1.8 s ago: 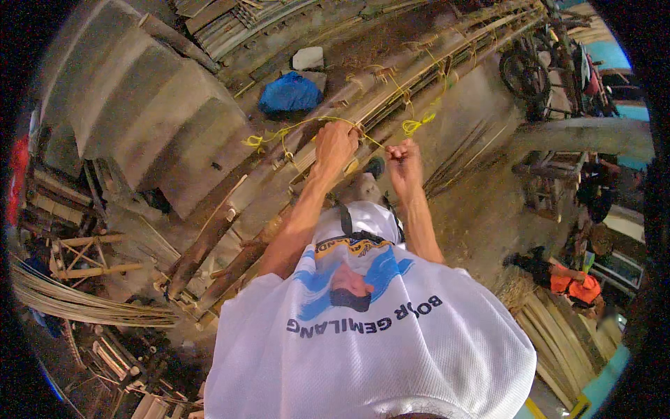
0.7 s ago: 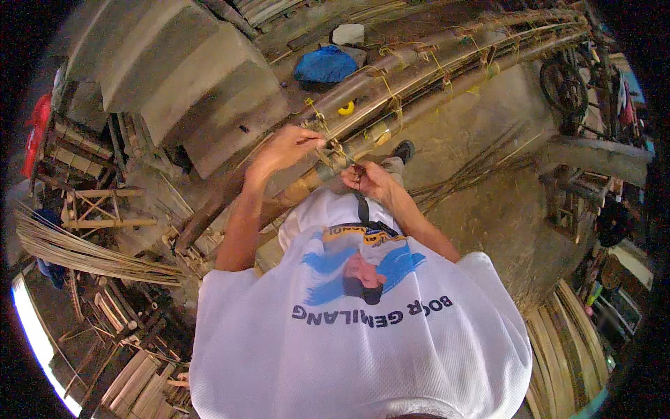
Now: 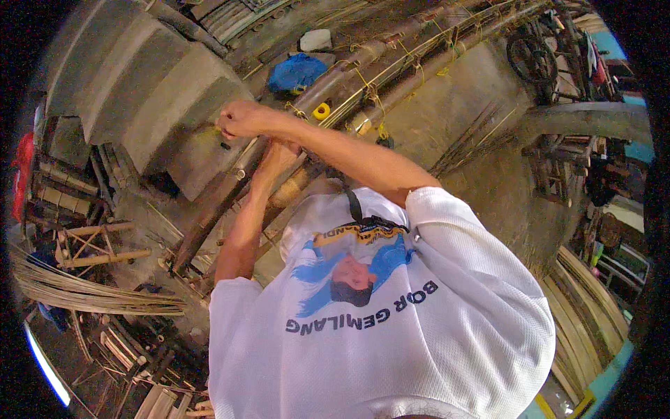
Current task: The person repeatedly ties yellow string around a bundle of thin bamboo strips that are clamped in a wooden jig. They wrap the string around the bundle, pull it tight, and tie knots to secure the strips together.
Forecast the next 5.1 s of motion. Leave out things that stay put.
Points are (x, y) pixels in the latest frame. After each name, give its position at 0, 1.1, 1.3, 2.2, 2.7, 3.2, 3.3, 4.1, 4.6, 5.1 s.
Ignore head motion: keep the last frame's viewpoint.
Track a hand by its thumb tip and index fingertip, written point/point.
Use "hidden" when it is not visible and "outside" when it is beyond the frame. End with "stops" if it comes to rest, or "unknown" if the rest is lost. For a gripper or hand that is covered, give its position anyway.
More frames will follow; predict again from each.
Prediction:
yellow string: (218, 130) (322, 142) (321, 139) (352, 112) (331, 137) (308, 157) (303, 162) (361, 186) (304, 129) (304, 129)
yellow string: (371, 92) (371, 92) (371, 92) (371, 92) (371, 92) (371, 92) (371, 92) (371, 92) (419, 152) (434, 188)
left hand: (304, 139)/(303, 133) (308, 134)/(307, 131) (304, 100)/(308, 107) (358, 126)/(358, 132) (328, 150)/(329, 162) (300, 174)/(302, 184) (292, 181)/(293, 191) (365, 195)/(358, 183) (377, 165)/(370, 159) (398, 143)/(399, 152)
right hand: (222, 120)/(229, 122) (356, 141)/(359, 140) (365, 138)/(368, 141) (375, 122)/(368, 126) (353, 128)/(353, 137) (356, 125)/(354, 132) (360, 125)/(357, 132) (386, 133)/(389, 125) (400, 172)/(396, 176) (416, 214)/(414, 218)

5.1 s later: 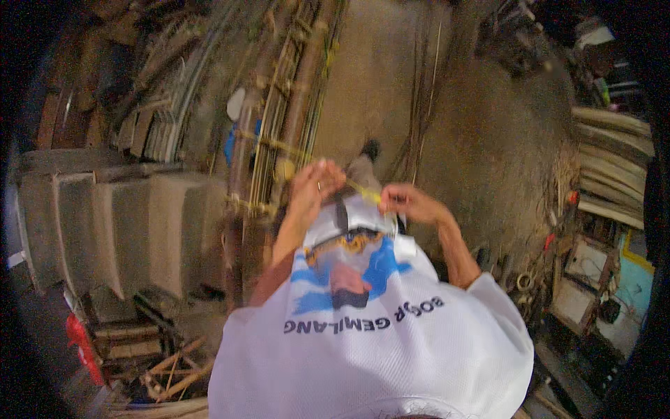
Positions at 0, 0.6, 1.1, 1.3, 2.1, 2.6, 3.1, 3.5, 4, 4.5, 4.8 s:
thin bamboo strip: hidden hidden hidden hidden hidden (424, 164) (419, 152) (444, 133) (493, 27) outside outside
yellow string: (358, 189) (332, 188) (381, 130) (387, 99) (231, 118) stops
left hand: (321, 163)/(330, 167) (299, 144)/(309, 145) (308, 126)/(317, 127) (327, 130)/(324, 140) (352, 127)/(344, 132) (350, 119)/(342, 121) (336, 127)/(329, 130) (350, 129)/(342, 132) (360, 105)/(356, 108) (348, 54)/(330, 55) (302, 59)/(297, 69)
right hand: (381, 208)/(384, 212) (405, 221)/(407, 223) (437, 153)/(436, 157) (423, 105)/(423, 105) (425, 136)/(427, 144) (424, 172)/(426, 176) (414, 159)/(414, 161) (441, 142)/(439, 147) (487, 29)/(487, 34) outside outside

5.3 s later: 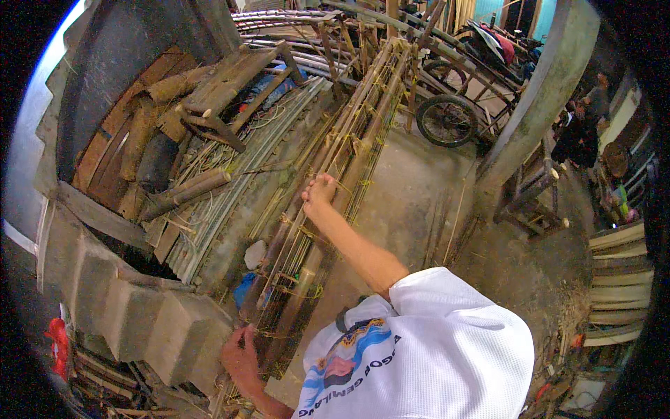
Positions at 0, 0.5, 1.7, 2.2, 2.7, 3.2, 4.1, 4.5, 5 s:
thin bamboo strip: (309, 199) (297, 202) (293, 263) (284, 271) hidden hidden hidden hidden hidden
yellow string: hidden hidden (229, 319) (229, 319) (229, 319) (229, 319) (229, 319) (255, 335) (213, 324)
yellow string: hidden hidden (283, 282) (291, 286) (214, 271) (272, 264) (279, 284) stops
left hand: (248, 331)/(244, 334) (230, 331)/(225, 331) (275, 302)/(272, 304) (283, 286)/(283, 285) (286, 286)/(285, 282) (281, 287)/(284, 286) (249, 295)/(250, 303) (265, 330)/(267, 330) (265, 328)/(267, 327)
right hand: (318, 175)/(319, 176) (304, 186)/(306, 186) (320, 198)/(332, 203) (331, 280)/(323, 294) (239, 281)/(239, 278) (288, 268)/(290, 272) (317, 310)/(310, 319) (287, 310)/(283, 310) (219, 305)/(224, 302)

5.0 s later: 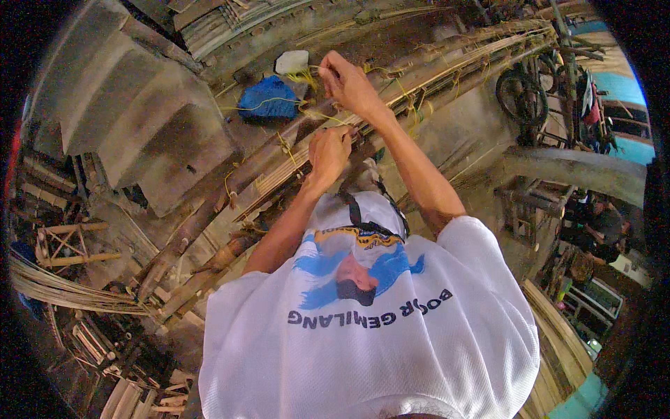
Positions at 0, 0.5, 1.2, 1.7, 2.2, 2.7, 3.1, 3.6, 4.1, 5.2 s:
yellow string: hidden hidden hidden (232, 193) (232, 193) (232, 193) (232, 193) (262, 232) (231, 208) (249, 233)
yellow string: (287, 149) (287, 149) (299, 192) (295, 189) (247, 163) (304, 188) (303, 183) (284, 191) stops
yellow string: (309, 94) (364, 140) (353, 138) (353, 138) (353, 138) (353, 138) (353, 138) (353, 138) hidden hidden
left hand: (348, 136)/(347, 136) (350, 98)/(352, 103) (287, 181)/(279, 180) (308, 171)/(308, 167) (302, 169)/(303, 169) (296, 148)/(297, 161) (283, 101)/(283, 117) (251, 216)/(253, 210) (256, 211)/(254, 205) (229, 147)/(232, 154)
right hand: (322, 76)/(327, 77) (386, 150)/(388, 155) (322, 203)/(309, 219) (323, 166)/(321, 162) (267, 116)/(272, 115) (353, 180)/(351, 185) (357, 191)/(346, 191) (321, 212)/(317, 211) (227, 163)/(243, 157) (307, 214)/(302, 218)

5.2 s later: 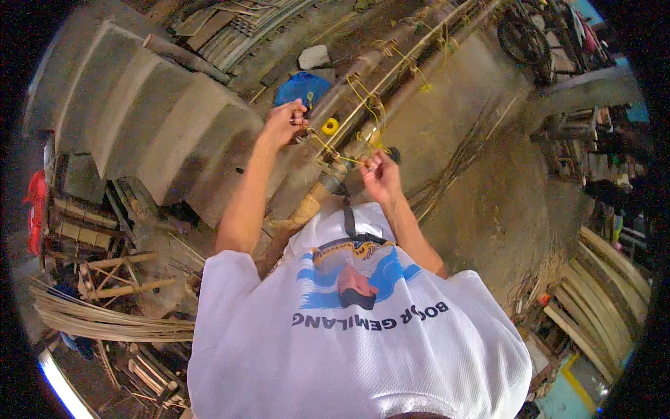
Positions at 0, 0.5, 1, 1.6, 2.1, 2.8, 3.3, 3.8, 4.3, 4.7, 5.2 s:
yellow string: (340, 157) (445, 170) (393, 160) (379, 117) hidden hidden hidden hidden hidden hidden hidden
yellow string: (371, 103) (386, 111) (248, 75) (438, 102) hidden hidden hidden hidden hidden hidden hidden
yellow string: hidden hidden hidden (490, 22) (475, 25) outside (475, 6) outside stops
yellow string: hidden hidden hidden hidden (477, 7) (477, 7) (477, 7) (481, 10) outside outside (483, 7)
left hand: (297, 100)/(301, 107) (391, 97)/(377, 87) (208, 67)/(241, 37) (462, 49)/(453, 50) (448, 23)/(442, 24) (454, 27)/(451, 30) outside (477, 4)/(469, 6) (470, 7)/(467, 9) (475, 12)/(472, 13) outside
right hand: (386, 151)/(382, 155) (449, 164)/(437, 167) (424, 174)/(407, 185) (483, 88)/(468, 89) (484, 52)/(482, 49) (474, 1)/(476, 6) (475, 53)/(475, 52) (486, 38)/(479, 39) outside outside (495, 37)/(497, 38)

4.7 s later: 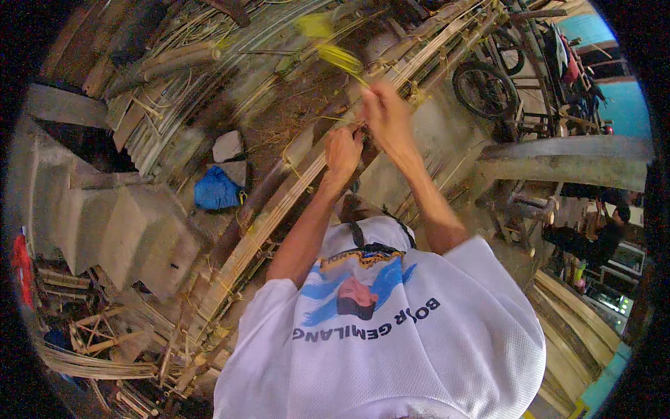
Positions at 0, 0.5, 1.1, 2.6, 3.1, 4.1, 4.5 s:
yellow string: (340, 61) (369, 130) (359, 130) (337, 108) (337, 108) hidden hidden
yellow string: (412, 86) (412, 86) (412, 86) (414, 80) (400, 96) (384, 68) (384, 68)
yellow string: hidden hidden (441, 52) (441, 52) (441, 52) (467, 50) (420, 39)
left hand: (359, 133)/(356, 134) (335, 70)/(339, 78) (329, 80)/(310, 85) (392, 71)/(390, 74) (352, 50)/(353, 54) (428, 62)/(421, 63) (430, 57)/(425, 57)
right hand: (364, 91)/(369, 96) (400, 151)/(400, 155) (402, 138)/(394, 141) (427, 103)/(425, 108) (437, 125)/(439, 133) (465, 46)/(462, 43) (398, 28)/(400, 30)

